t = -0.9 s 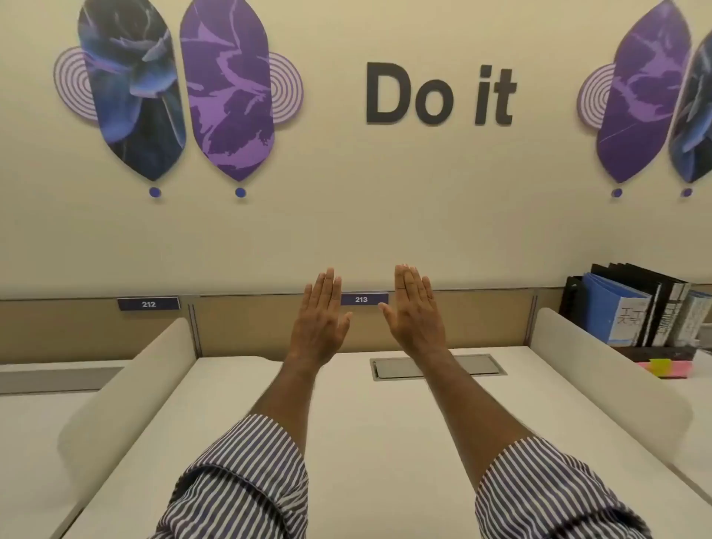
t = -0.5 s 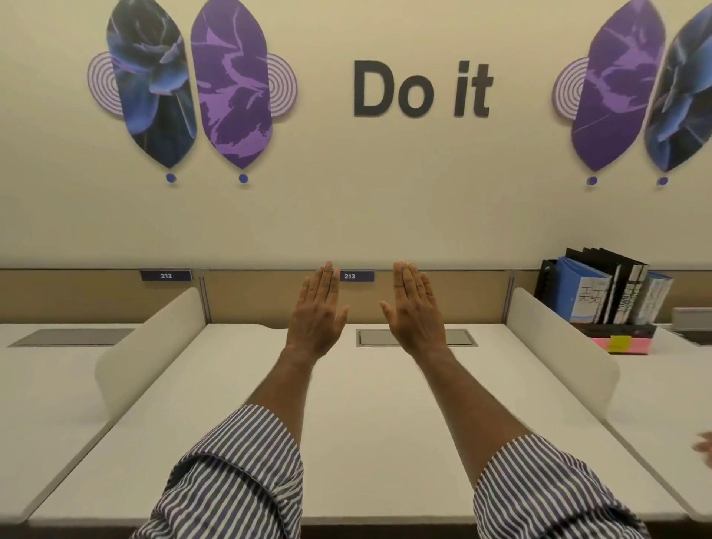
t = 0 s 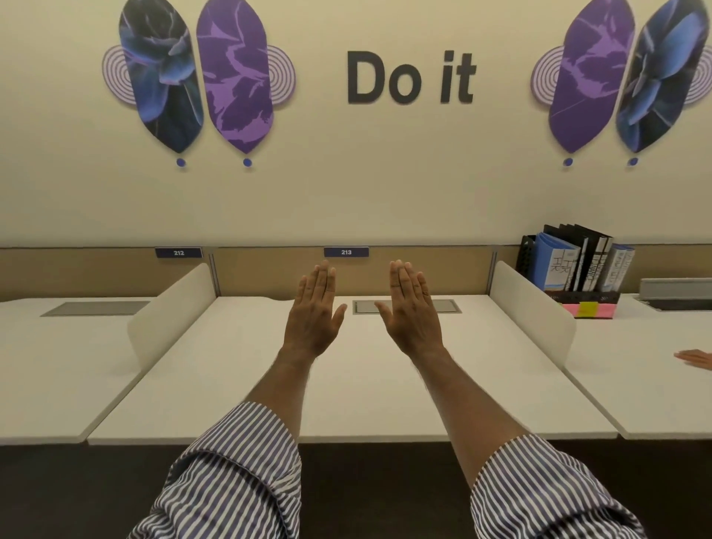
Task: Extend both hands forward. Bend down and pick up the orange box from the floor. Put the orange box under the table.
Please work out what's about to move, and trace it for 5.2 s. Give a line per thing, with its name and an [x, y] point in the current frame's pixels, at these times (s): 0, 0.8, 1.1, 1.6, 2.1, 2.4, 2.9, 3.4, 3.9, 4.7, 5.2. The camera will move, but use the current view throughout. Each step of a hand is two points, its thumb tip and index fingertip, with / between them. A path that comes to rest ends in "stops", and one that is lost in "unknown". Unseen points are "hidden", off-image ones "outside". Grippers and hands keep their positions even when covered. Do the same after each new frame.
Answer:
orange box: hidden hidden hidden outside outside outside outside outside outside outside [242, 521]
left hand: [342, 305]/[328, 272] [304, 517]/[285, 459] outside outside outside outside outside outside outside outside [203, 537]/[193, 527]
right hand: [380, 302]/[399, 268] [358, 493]/[375, 434] outside/[369, 523] outside outside outside outside outside outside outside/[238, 512] [258, 500]/[266, 477]

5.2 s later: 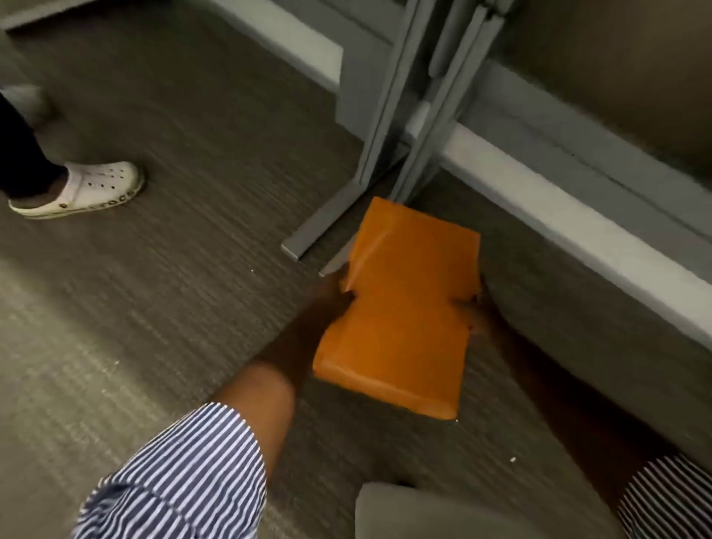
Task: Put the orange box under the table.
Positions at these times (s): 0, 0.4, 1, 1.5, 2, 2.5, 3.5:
orange box: [406, 306] [409, 306] [419, 303] [411, 306] [422, 256] [429, 252] [449, 249]
left hand: [355, 293]/[341, 265] [368, 296]/[362, 271] [380, 313]/[392, 285] [372, 357]/[391, 342] [378, 296]/[393, 272] [381, 299]/[398, 270] [405, 297]/[404, 256]
right hand: [454, 302]/[477, 276] [451, 314]/[469, 298] [445, 330]/[455, 304] [387, 381]/[401, 327] [397, 303]/[406, 265] [399, 298]/[413, 262] [434, 316]/[459, 273]

